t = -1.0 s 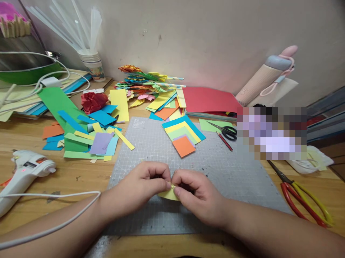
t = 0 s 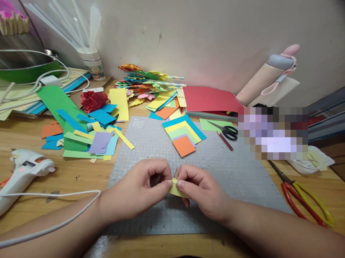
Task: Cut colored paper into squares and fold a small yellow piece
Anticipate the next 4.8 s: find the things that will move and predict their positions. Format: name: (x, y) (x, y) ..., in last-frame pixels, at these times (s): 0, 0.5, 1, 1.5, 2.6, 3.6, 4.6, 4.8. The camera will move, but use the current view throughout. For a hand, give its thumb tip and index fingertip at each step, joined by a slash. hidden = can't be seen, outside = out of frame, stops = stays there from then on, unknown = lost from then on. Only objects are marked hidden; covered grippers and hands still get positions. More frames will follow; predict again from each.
left hand: (173, 182)/(166, 189) (174, 180)/(165, 188) (175, 182)/(165, 190) (174, 179)/(166, 185) (176, 176)/(172, 181) (173, 180)/(170, 186) (178, 180)/(173, 186) (176, 179)/(173, 184)
right hand: (176, 183)/(183, 192) (178, 181)/(180, 186) (177, 181)/(181, 188) (176, 177)/(178, 184) (177, 179)/(180, 183) (179, 176)/(182, 185) (177, 179)/(183, 187) (177, 184)/(185, 192)

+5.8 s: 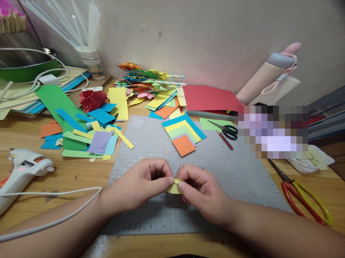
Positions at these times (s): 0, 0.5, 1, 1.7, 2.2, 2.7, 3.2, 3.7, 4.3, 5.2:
small folded yellow paper: (175, 187) (174, 192) (176, 191) (173, 191) (175, 191) (177, 183) (178, 181) (180, 179) (177, 179) (176, 185)
left hand: (174, 181)/(169, 187) (177, 182)/(171, 189) (179, 183)/(173, 191) (175, 184)/(167, 190) (176, 179)/(170, 187) (176, 180)/(168, 188) (176, 175)/(169, 180) (175, 176)/(171, 180) (173, 176)/(170, 181) (174, 180)/(171, 185)
right hand: (178, 183)/(185, 193) (178, 186)/(186, 193) (179, 186)/(186, 193) (175, 187)/(181, 195) (176, 178)/(181, 185) (175, 182)/(179, 185) (173, 182)/(176, 188) (174, 177)/(178, 186) (177, 173)/(178, 179) (176, 183)/(179, 188)

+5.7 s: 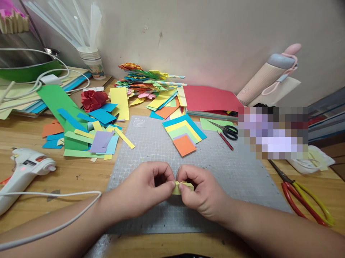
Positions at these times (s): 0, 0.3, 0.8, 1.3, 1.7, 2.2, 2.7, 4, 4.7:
small folded yellow paper: (180, 187) (180, 188) (180, 188) (183, 176) (185, 181) (185, 185) (184, 186) (183, 180) (181, 182)
left hand: (175, 186)/(170, 190) (174, 186)/(170, 190) (179, 184)/(172, 189) (179, 176)/(173, 181) (181, 180)/(178, 185) (180, 182)/(177, 187) (178, 187)/(173, 194) (176, 185)/(172, 194) (171, 188)/(167, 193)
right hand: (180, 190)/(186, 192) (176, 189)/(184, 193) (179, 182)/(183, 189) (177, 173)/(181, 177) (178, 177)/(184, 181) (177, 183)/(183, 185) (176, 183)/(182, 186) (176, 188)/(182, 196) (175, 186)/(183, 201)

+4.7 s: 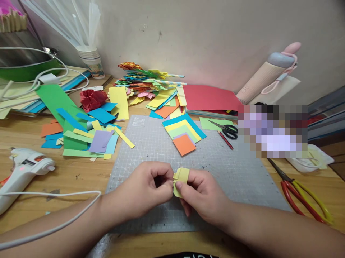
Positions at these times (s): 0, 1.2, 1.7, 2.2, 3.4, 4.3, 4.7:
left hand: (171, 187)/(166, 192) (179, 180)/(172, 186) (178, 175)/(170, 187) (179, 176)/(171, 188) (177, 189)/(170, 191) (178, 181)/(174, 183) (179, 179)/(176, 184)
right hand: (174, 185)/(183, 199) (176, 183)/(180, 194) (177, 178)/(181, 192) (178, 179)/(180, 192) (175, 193)/(181, 201) (176, 180)/(181, 190) (177, 181)/(182, 188)

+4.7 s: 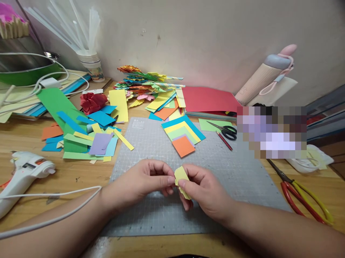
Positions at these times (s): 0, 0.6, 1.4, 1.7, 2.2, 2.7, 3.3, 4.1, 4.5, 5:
small folded yellow paper: (182, 181) (182, 184) (180, 187) (179, 188) (182, 187) (181, 188) (179, 193) (183, 186) stops
left hand: (178, 181)/(175, 186) (179, 187)/(176, 188) (175, 189)/(170, 190) (173, 192)/(168, 190) (174, 186)/(170, 192) (174, 189)/(171, 196) (169, 195)/(164, 200) (178, 178)/(173, 191) (179, 178)/(173, 191) (181, 181)/(173, 193)
right hand: (176, 182)/(181, 190) (175, 186)/(183, 194) (173, 189)/(184, 196) (173, 189)/(183, 198) (175, 185)/(181, 195) (174, 185)/(183, 198) (176, 191)/(188, 204) (178, 178)/(179, 194) (177, 179)/(177, 196) (175, 182)/(178, 198)

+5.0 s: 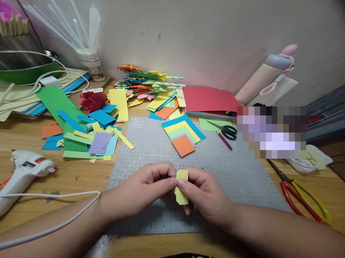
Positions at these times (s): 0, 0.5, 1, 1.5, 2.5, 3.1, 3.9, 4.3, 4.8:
small folded yellow paper: (182, 187) (180, 188) (180, 187) (185, 187) (174, 177) (174, 184) (176, 172) (178, 180) (178, 173)
left hand: (181, 180)/(173, 192) (179, 180)/(171, 191) (177, 177)/(169, 189) (176, 178)/(176, 179) (172, 173)/(168, 176) (173, 180)/(168, 186) (176, 171)/(170, 175) (178, 178)/(173, 182) (171, 173)/(173, 170)
right hand: (176, 181)/(178, 197) (176, 180)/(175, 198) (176, 180)/(179, 196) (178, 175)/(183, 196) (177, 174)/(180, 178) (175, 180)/(180, 186) (176, 173)/(178, 175) (176, 179)/(178, 183) (180, 176)/(183, 180)

